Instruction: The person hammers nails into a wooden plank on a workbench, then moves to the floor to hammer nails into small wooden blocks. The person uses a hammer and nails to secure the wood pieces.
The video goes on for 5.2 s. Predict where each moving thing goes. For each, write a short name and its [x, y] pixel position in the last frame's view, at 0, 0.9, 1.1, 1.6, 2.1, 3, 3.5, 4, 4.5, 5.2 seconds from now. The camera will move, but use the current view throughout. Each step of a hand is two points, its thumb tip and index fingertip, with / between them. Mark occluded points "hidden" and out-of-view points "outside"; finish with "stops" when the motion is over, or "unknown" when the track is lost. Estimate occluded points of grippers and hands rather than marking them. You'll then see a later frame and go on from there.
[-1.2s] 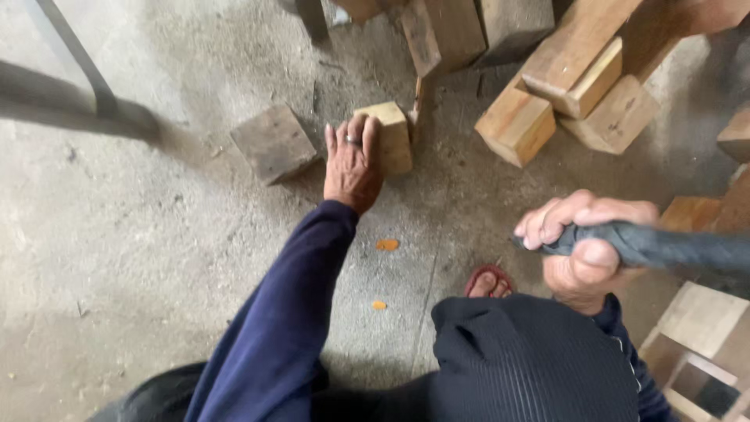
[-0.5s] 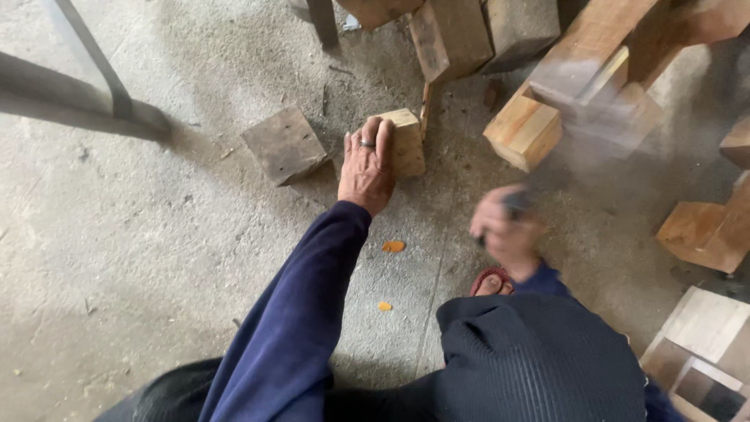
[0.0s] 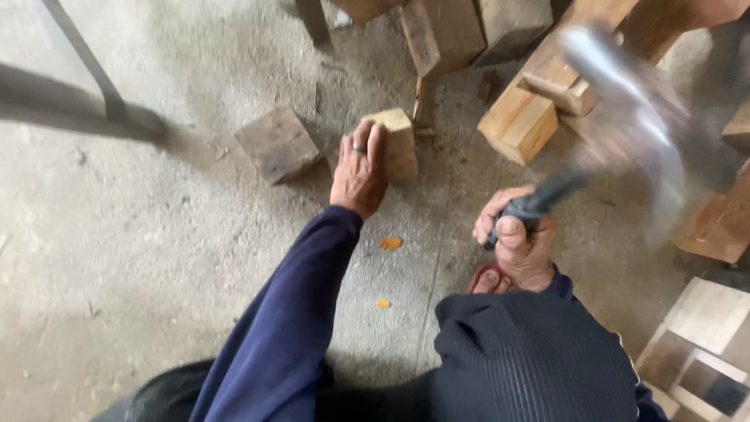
claw hammer with black handle: [586, 170] [476, 191] [477, 187] [512, 145] [514, 166] [553, 167] [618, 147] [483, 197] [520, 179] [624, 181]
small pale wooden block: [391, 143] [381, 149] [381, 148] [384, 153] [389, 125] [398, 130] [368, 128] [372, 122] [373, 149] [377, 147]
left hand: [380, 155]/[390, 97] [403, 173]/[401, 122] [393, 170]/[367, 97] [401, 178]/[370, 108] [407, 149]/[401, 84] [394, 93]/[382, 90] [375, 77]/[361, 69] [400, 148]/[351, 54] [397, 174]/[334, 108] [385, 180]/[335, 116]
right hand: [500, 228]/[495, 217] [471, 216]/[474, 232] [472, 221]/[478, 235] [479, 200]/[481, 196] [500, 218]/[505, 232] [503, 210]/[506, 208] [536, 215]/[527, 207] [476, 241]/[478, 257] [508, 230]/[500, 232] [552, 210]/[518, 196]

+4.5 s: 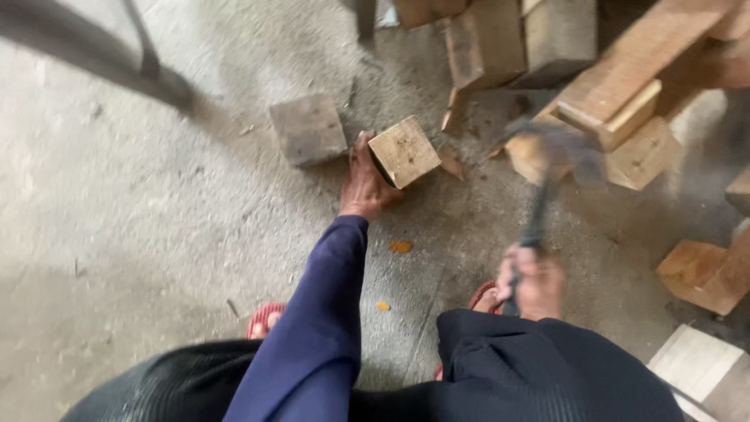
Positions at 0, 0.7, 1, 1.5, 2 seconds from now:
claw hammer with black handle: [539, 205] [663, 219] [484, 178] [464, 185] [472, 192]
left hand: [421, 182]/[373, 108] [406, 186]/[370, 116] [408, 180]/[368, 112] [409, 184]/[375, 115] [418, 185]/[378, 115]
right hand: [521, 253]/[511, 253] [588, 237]/[552, 219] [495, 213]/[497, 225] [496, 217]/[498, 228] [487, 240]/[491, 241]

